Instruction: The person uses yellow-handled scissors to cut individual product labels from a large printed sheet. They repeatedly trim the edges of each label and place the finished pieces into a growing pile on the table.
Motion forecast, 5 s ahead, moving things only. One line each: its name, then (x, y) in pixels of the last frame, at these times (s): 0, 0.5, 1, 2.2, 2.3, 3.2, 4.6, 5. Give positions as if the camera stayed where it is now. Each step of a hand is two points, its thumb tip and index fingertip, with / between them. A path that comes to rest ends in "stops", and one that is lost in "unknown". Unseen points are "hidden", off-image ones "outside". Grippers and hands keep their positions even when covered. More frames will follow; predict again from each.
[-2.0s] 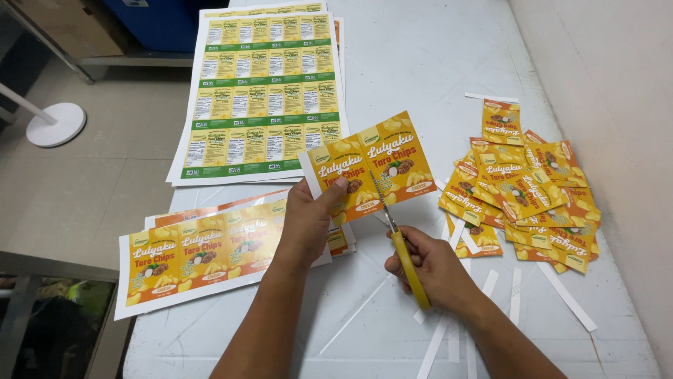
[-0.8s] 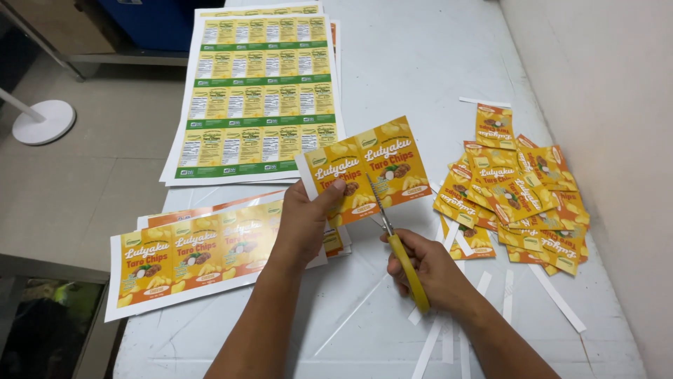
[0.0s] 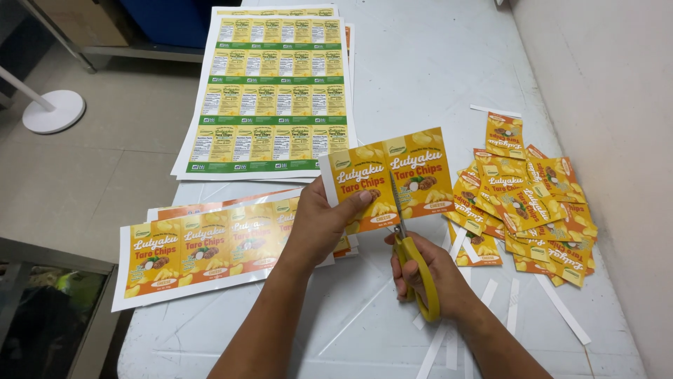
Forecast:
yellow-handled scissors: (406, 242) (408, 242) (408, 242) (408, 239) (409, 239) (419, 241) (420, 235) (401, 214)
yellow taro chips label: (364, 188) (367, 192) (368, 192) (367, 191) (367, 191) (379, 201) (385, 204) (367, 189)
yellow taro chips label: (420, 173) (423, 178) (424, 177) (423, 175) (423, 175) (433, 188) (432, 192) (409, 176)
left hand: (373, 196)/(370, 181) (377, 199)/(372, 184) (376, 199)/(373, 184) (378, 199)/(374, 183) (377, 199)/(374, 184) (388, 209)/(387, 198) (397, 213)/(388, 196) (384, 195)/(371, 180)
right hand: (409, 263)/(385, 245) (407, 261)/(386, 242) (407, 261)/(387, 241) (399, 256)/(389, 242) (398, 256)/(389, 243) (412, 255)/(401, 254) (404, 237)/(406, 254) (388, 216)/(389, 228)

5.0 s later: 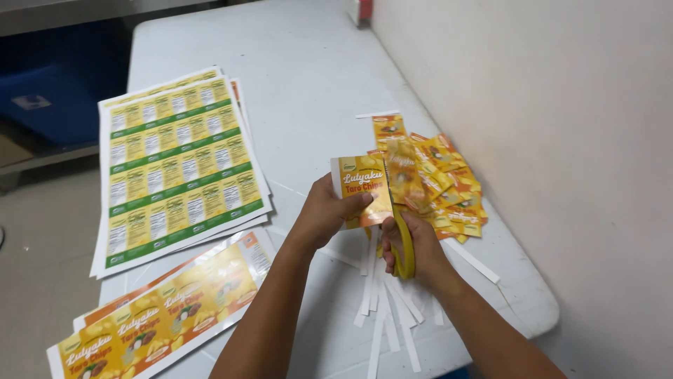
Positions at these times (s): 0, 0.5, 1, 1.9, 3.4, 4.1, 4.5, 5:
yellow-handled scissors: (397, 216) (402, 214) (417, 215) (414, 228) (417, 231) (422, 229) stops
yellow taro chips label: (364, 192) (362, 251) (356, 180) (374, 160) (377, 161) (389, 175) stops
yellow taro chips label: (406, 179) (543, 179) stops
left hand: (380, 199)/(368, 182) (364, 241)/(372, 206) (355, 189)/(361, 188) (370, 166)/(377, 163) (376, 168)/(381, 164) (385, 181)/(394, 183) stops
right hand: (384, 218)/(385, 229) (385, 246)/(391, 213) (393, 230)/(397, 224) (421, 241)/(390, 232) (415, 244)/(397, 237) (424, 240)/(400, 236) stops

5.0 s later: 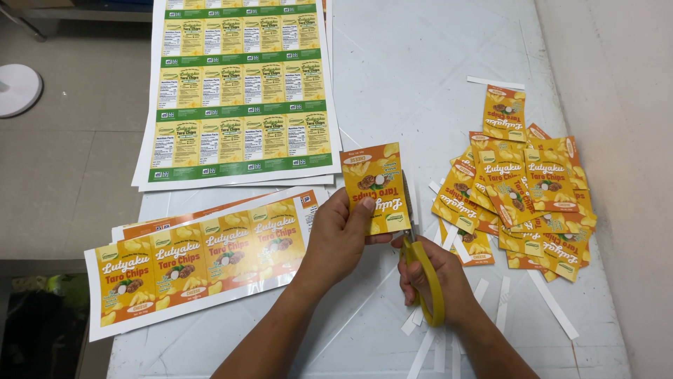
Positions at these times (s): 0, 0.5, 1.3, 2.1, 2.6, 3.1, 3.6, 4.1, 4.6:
yellow-handled scissors: (414, 245) (413, 245) (423, 246) (428, 244) (421, 243) (375, 291) (396, 272) (425, 250) (421, 252)
yellow taro chips label: (375, 191) (375, 190) (384, 202) (388, 209) (381, 205) (350, 164) (444, 172) (534, 180) (534, 180)
strip of four taro chips labels: (203, 259) (203, 259) (203, 259) (203, 259) (203, 259) (203, 259) (203, 259) (220, 260) (223, 266)
left hand: (372, 199)/(381, 196) (372, 198)/(380, 195) (381, 210)/(391, 208) (388, 217)/(394, 215) (380, 212)/(386, 210) (352, 177)/(350, 178) (412, 165)/(397, 145) (224, 244)/(214, 204) (239, 263)/(230, 211)
right hand: (413, 261)/(391, 249) (408, 260)/(391, 246) (418, 260)/(397, 254) (423, 259)/(404, 256) (415, 246)/(401, 260) (395, 283)/(350, 316) (398, 269)/(374, 288) (447, 241)/(392, 253) (435, 250)/(393, 254)

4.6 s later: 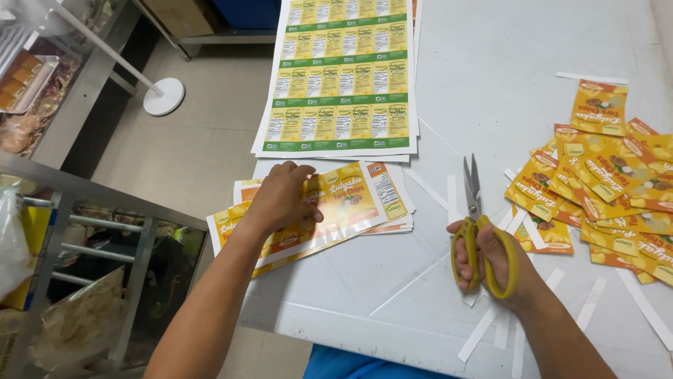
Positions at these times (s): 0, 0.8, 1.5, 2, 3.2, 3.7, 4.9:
yellow-handled scissors: (477, 224) (506, 211) (491, 246) (491, 233) (490, 231) (489, 231) (486, 236)
strip of four taro chips labels: (303, 214) (343, 117) (372, 139) (358, 149) (357, 153) stops
left hand: (315, 216)/(313, 174) (304, 140)/(293, 124) (357, 165)/(355, 159) (349, 173)/(341, 163) (347, 177)/(343, 170) stops
right hand: (490, 220)/(450, 227) (477, 235)/(480, 208) (501, 272)/(461, 243) (497, 252)/(463, 232) (498, 252)/(461, 228) (495, 251)/(460, 228) (467, 257)/(464, 235)

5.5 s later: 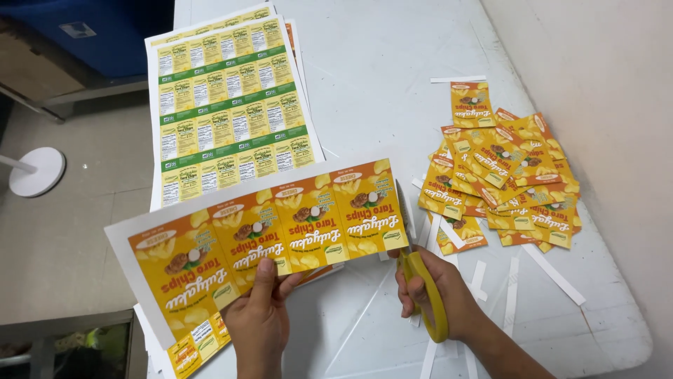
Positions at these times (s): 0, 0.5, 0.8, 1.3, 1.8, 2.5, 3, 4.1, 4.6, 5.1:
yellow-handled scissors: (411, 258) (411, 262) (411, 261) (420, 265) (421, 263) (420, 262) (410, 262) (409, 297) stops
strip of four taro chips labels: (268, 232) (267, 238) (265, 239) (274, 243) (274, 249) (279, 256) (278, 270) (272, 164) (294, 149) (294, 151)
left hand: (266, 263)/(242, 248) (265, 272)/(242, 257) (265, 273)/(247, 257) (268, 275)/(250, 260) (269, 283)/(244, 265) (268, 289)/(246, 270) (266, 296)/(247, 280) (257, 202)/(239, 177) (283, 194)/(262, 170) (281, 195)/(262, 172)
right hand: (414, 282)/(386, 260) (401, 282)/(387, 262) (398, 282)/(387, 263) (402, 281)/(403, 283) (397, 279)/(392, 272) (396, 283)/(391, 270) (395, 279)/(386, 277) (428, 321)/(389, 316) (411, 325)/(381, 293) (411, 329)/(380, 295)

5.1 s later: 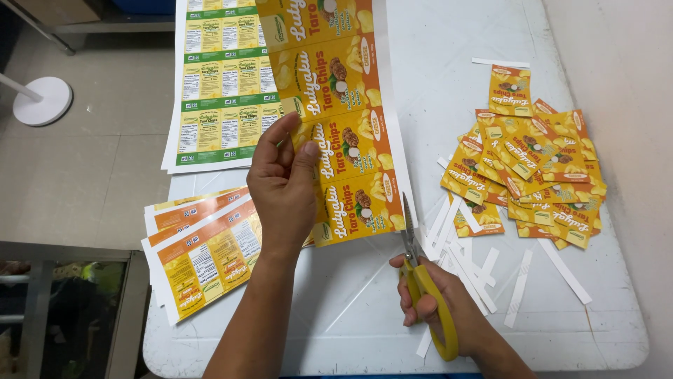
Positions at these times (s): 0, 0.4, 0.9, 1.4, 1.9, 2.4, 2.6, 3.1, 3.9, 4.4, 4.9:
strip of four taro chips labels: (334, 101) (332, 101) (330, 103) (330, 105) (330, 105) (331, 105) (333, 107) (342, 132) (339, 131) (351, 135) (349, 138)
left hand: (314, 146)/(296, 118) (312, 146)/(293, 119) (311, 147)/(292, 121) (311, 148)/(292, 122) (312, 148)/(294, 122) (315, 149)/(295, 123) (315, 149)/(296, 125) (328, 174)/(312, 152) (326, 174)/(310, 152) (351, 169)/(346, 140) (352, 173)/(346, 146)
right hand: (425, 299)/(390, 266) (429, 303)/(388, 264) (426, 299)/(388, 263) (420, 295)/(390, 264) (416, 291)/(392, 267) (409, 290)/(394, 269) (405, 290)/(394, 270) (421, 296)/(390, 271) (409, 289)/(391, 274) (418, 291)/(404, 289) (416, 292)/(408, 292)

